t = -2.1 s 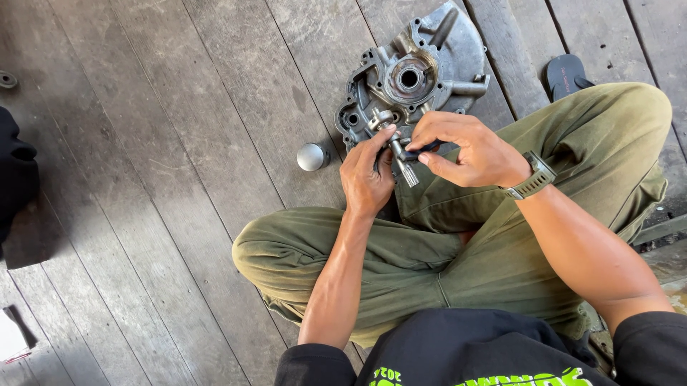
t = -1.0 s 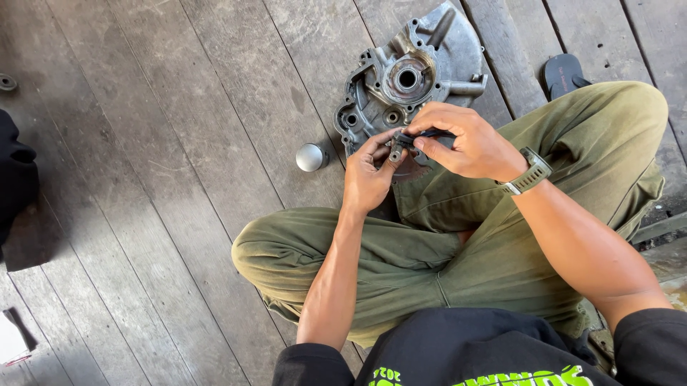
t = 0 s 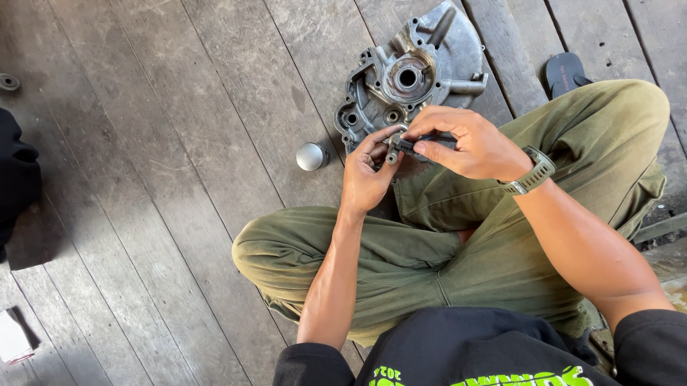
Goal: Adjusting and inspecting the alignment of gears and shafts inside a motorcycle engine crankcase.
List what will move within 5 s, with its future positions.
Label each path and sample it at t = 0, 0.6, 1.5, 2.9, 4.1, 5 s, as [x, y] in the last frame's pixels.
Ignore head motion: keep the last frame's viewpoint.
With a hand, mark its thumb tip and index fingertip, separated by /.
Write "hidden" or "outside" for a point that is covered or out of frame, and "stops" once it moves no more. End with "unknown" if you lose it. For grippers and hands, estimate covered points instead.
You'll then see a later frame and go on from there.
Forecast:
left hand: [398, 151]/[399, 127] [384, 162]/[398, 129] [397, 153]/[397, 126] [393, 147]/[390, 125] stops

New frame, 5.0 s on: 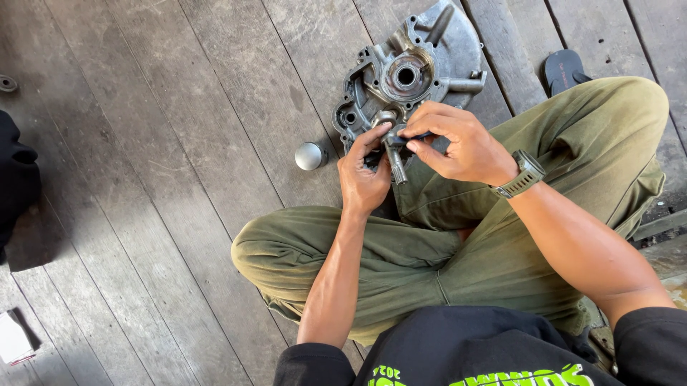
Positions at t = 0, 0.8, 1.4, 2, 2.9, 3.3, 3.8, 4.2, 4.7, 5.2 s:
dark blue toothbrush: [419, 137] [420, 145] [421, 144] [417, 144] [422, 147] [421, 151] [417, 142] [417, 139] [417, 154] [410, 167]
right hand: [413, 142]/[405, 136] [411, 149]/[403, 143] [414, 145]/[408, 144] [415, 144]/[411, 150] [416, 147]/[408, 148] [412, 152]/[406, 150] [412, 144]/[407, 142] [412, 141]/[409, 141] [409, 157]/[405, 159] [400, 172]/[398, 173]

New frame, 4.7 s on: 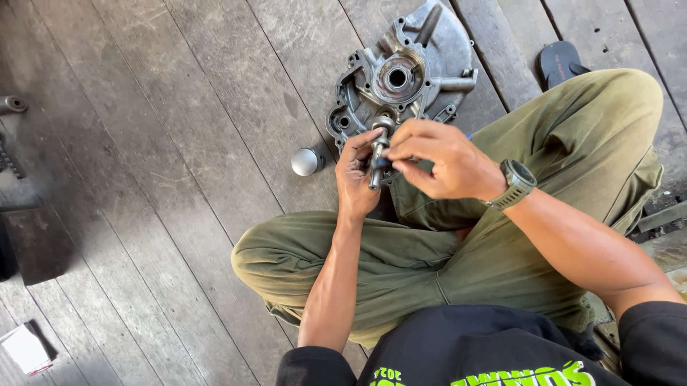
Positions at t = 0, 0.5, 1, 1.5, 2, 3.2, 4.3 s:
dark blue toothbrush: [408, 158] [401, 171] [400, 166] [406, 148] [408, 153] [408, 152] [409, 167]
right hand: [400, 161]/[396, 163] [392, 176]/[390, 177] [393, 170]/[388, 176] [397, 149]/[396, 154] [399, 156]/[397, 161] [394, 155]/[392, 154] [399, 170]/[397, 173]

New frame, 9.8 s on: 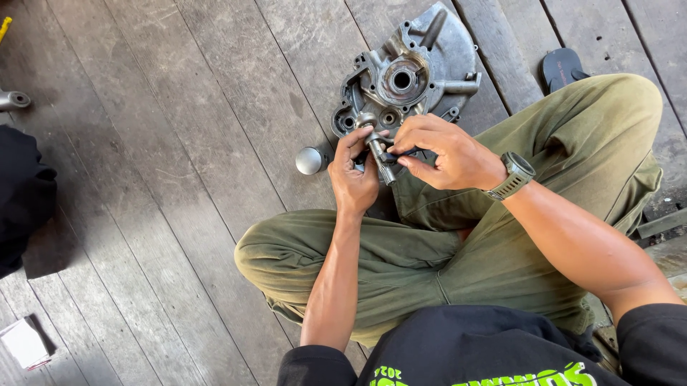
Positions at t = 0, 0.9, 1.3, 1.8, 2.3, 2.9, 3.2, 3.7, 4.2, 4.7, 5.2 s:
left hand: [379, 145]/[374, 128] [379, 145]/[375, 129] [377, 150]/[376, 128] [378, 149]/[377, 129] [379, 150]/[380, 128] [386, 154]/[388, 130] [379, 151]/[380, 127] [383, 154]/[386, 131] stops

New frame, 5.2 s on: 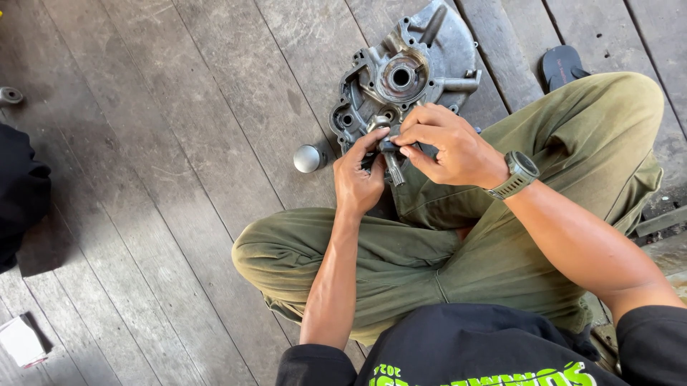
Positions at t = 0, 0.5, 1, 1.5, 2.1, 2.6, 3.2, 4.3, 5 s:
metal shaft with toothed sector gear: [388, 150] [388, 148] [392, 144] [393, 139] [384, 138] [369, 142] [375, 150] [368, 154] [368, 151]
dark blue toothbrush: [412, 142] [417, 148] [413, 120] [407, 124] [421, 137] [413, 132] [408, 149] [406, 154] [415, 134]
left hand: [384, 153]/[387, 130] [383, 152]/[386, 130] [388, 149]/[381, 127] [397, 155]/[382, 141] [370, 135]/[370, 134] [346, 136]/[354, 138] [363, 136]/[363, 133] [364, 131]/[350, 121] [343, 133]/[343, 123]
right hand: [404, 143]/[401, 147] [408, 149]/[403, 152] [406, 135]/[403, 119] [396, 142]/[399, 130] [396, 129]/[398, 120] [411, 138]/[403, 120] [400, 152]/[395, 152] [398, 157]/[391, 156] [405, 138]/[400, 131]

